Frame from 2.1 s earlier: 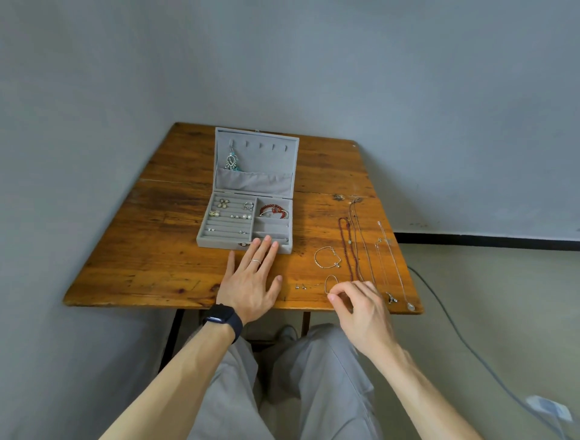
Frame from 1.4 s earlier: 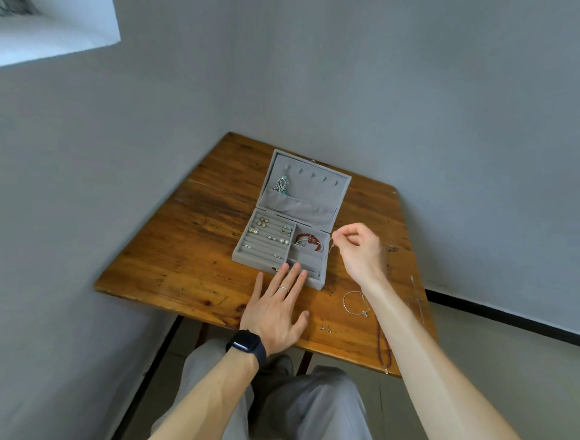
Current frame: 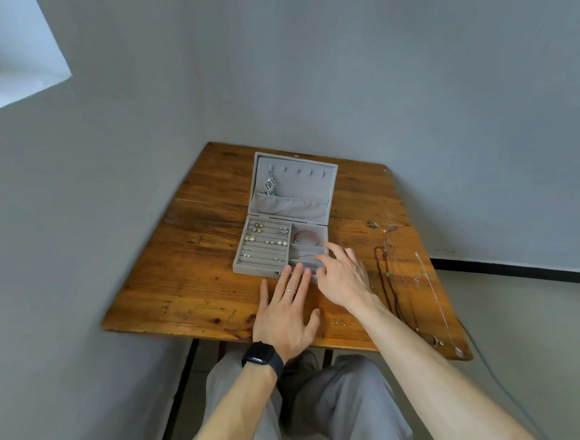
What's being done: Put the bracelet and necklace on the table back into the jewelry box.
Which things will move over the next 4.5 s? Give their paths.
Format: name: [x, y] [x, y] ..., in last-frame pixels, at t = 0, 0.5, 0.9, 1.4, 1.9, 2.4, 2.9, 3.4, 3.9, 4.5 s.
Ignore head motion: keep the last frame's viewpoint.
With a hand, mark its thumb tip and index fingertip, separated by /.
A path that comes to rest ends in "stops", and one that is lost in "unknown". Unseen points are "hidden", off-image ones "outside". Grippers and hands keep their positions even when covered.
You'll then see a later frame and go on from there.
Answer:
dark red beaded necklace: [387, 281] [387, 281] [387, 281] [390, 293] [393, 279] [399, 251] [381, 268] [351, 261] [327, 247] [307, 228]
left hand: [317, 307]/[305, 269] [316, 307]/[305, 269] [318, 305]/[305, 267] [320, 306]/[306, 269] [318, 307]/[305, 269] [371, 254]/[362, 217] [425, 230]/[421, 250] [327, 275]/[322, 285] [260, 226]/[258, 242] [243, 167]/[249, 168]
right hand: [320, 267]/[316, 256] [330, 268]/[326, 254] [404, 344]/[407, 323] [408, 366]/[407, 348] [423, 301]/[417, 302] [432, 225]/[425, 226] [440, 211]/[432, 211] [421, 237]/[417, 237] [399, 259]/[392, 255] [380, 273]/[376, 271]

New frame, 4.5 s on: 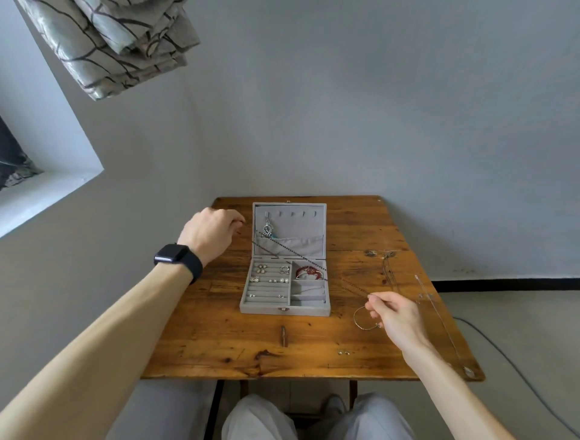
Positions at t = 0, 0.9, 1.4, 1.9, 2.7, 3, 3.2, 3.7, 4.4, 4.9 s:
dark red beaded necklace: [301, 263] [274, 212] [284, 216] [281, 225] stops
left hand: [237, 218]/[243, 218] [271, 161]/[273, 164] [281, 182]/[283, 186] [281, 207]/[279, 205] [279, 217]/[276, 204] [277, 209]/[274, 203] [275, 209]/[274, 204] [275, 211]/[274, 205] [313, 255]/[316, 232] [335, 345]/[327, 320]
right hand: [373, 297]/[368, 295] [295, 226]/[292, 227] [292, 237]/[285, 239] [283, 215]/[284, 216] [280, 213]/[282, 212] [284, 210]/[288, 210] [287, 223]/[289, 222] [292, 245]/[290, 239] [342, 279]/[340, 263] [427, 405]/[426, 382]

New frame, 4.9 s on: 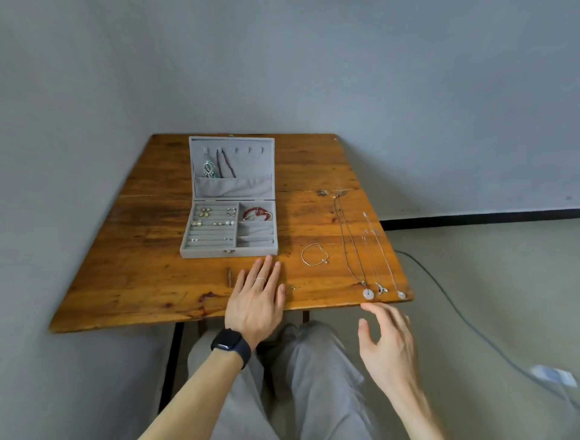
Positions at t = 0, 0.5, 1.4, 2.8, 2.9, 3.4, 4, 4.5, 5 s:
cord necklace with round pendant: [350, 243] [349, 242] [366, 261] [198, 132] [204, 131] [233, 136] [242, 158] [241, 172] [240, 161]
left hand: [281, 283]/[275, 261] [280, 285]/[276, 262] [374, 245]/[383, 253] [137, 58]/[154, 67] [147, 56]/[161, 64] [223, 75]/[233, 82] [227, 132]/[230, 137] [227, 171]/[227, 171] [241, 161]/[225, 163]
right hand: [364, 327]/[364, 308] [362, 295]/[366, 290] [383, 299]/[389, 300] [248, 164]/[247, 164] [248, 164]/[246, 165] [245, 184]/[240, 180] [252, 147]/[251, 149] [246, 164]/[244, 168] [238, 143]/[238, 144]

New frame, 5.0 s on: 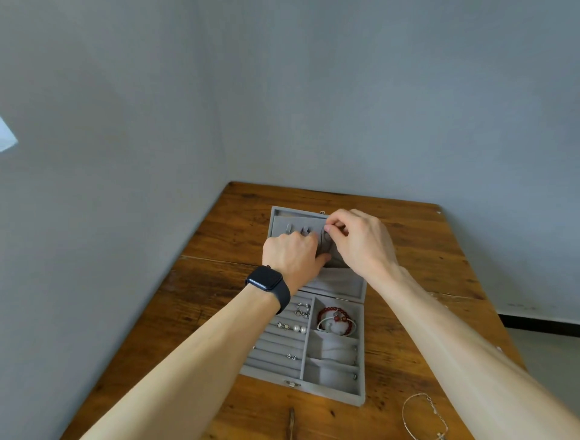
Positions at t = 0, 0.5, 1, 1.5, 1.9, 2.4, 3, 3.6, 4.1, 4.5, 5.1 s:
cord necklace with round pendant: [325, 240] [323, 242] [324, 247] [329, 254] stops
fine chain with fishtail pendant: hidden hidden hidden outside outside outside outside outside outside [439, 393] [340, 219]
left hand: [328, 245]/[308, 245] [317, 244]/[305, 245] [319, 250]/[308, 258] [338, 318]/[339, 298] outside/[375, 428] outside/[354, 434] outside/[354, 434] outside outside [380, 408]/[384, 427] [309, 191]/[315, 189]
right hand: [330, 224]/[329, 224] [330, 228]/[330, 229] [346, 282]/[332, 261] [408, 380]/[402, 352] outside outside outside outside outside [500, 377]/[493, 373] [366, 254]/[361, 245]

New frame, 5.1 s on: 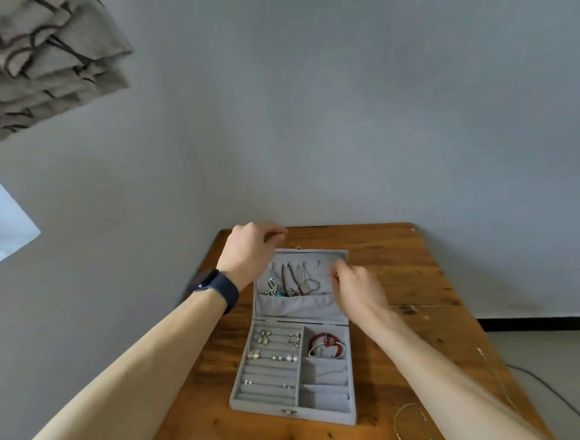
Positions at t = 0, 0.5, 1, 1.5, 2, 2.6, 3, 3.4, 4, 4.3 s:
fine chain with fishtail pendant: [311, 251] [317, 264] [322, 269] [320, 269] [319, 272] stops
left hand: [279, 232]/[285, 230] [313, 240]/[318, 240] [316, 251]/[318, 251] [319, 251]/[320, 252] [311, 251]/[310, 251] [311, 252]/[313, 249] [310, 260]/[313, 248] [309, 274]/[317, 253] [291, 297]/[297, 288] [290, 294]/[294, 291]
right hand: [340, 279]/[335, 271] [311, 287]/[315, 290] [320, 257]/[318, 257] [324, 255]/[323, 257] [324, 262]/[327, 264] [326, 263]/[327, 264] [328, 285]/[327, 276] [335, 318]/[333, 287] [329, 313]/[317, 295] [321, 306]/[316, 288]

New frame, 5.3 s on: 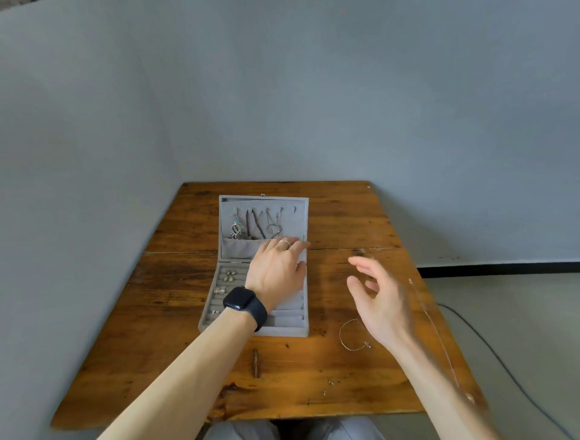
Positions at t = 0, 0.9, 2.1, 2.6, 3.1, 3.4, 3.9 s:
silver chain with oval pendant: [438, 336] [410, 327] [430, 331] [402, 343] [369, 329] [349, 299] [342, 310]
left hand: [301, 259]/[307, 239] [445, 392]/[437, 352] [500, 385]/[506, 383] [426, 343]/[423, 383] [363, 364]/[367, 366] [322, 330]/[327, 315] [325, 345]/[344, 302]
right hand: [348, 278]/[347, 260] [479, 402]/[482, 403] [520, 377]/[488, 360] [490, 339]/[463, 342] [452, 372]/[444, 376] [442, 373]/[430, 378] [444, 385]/[423, 376]

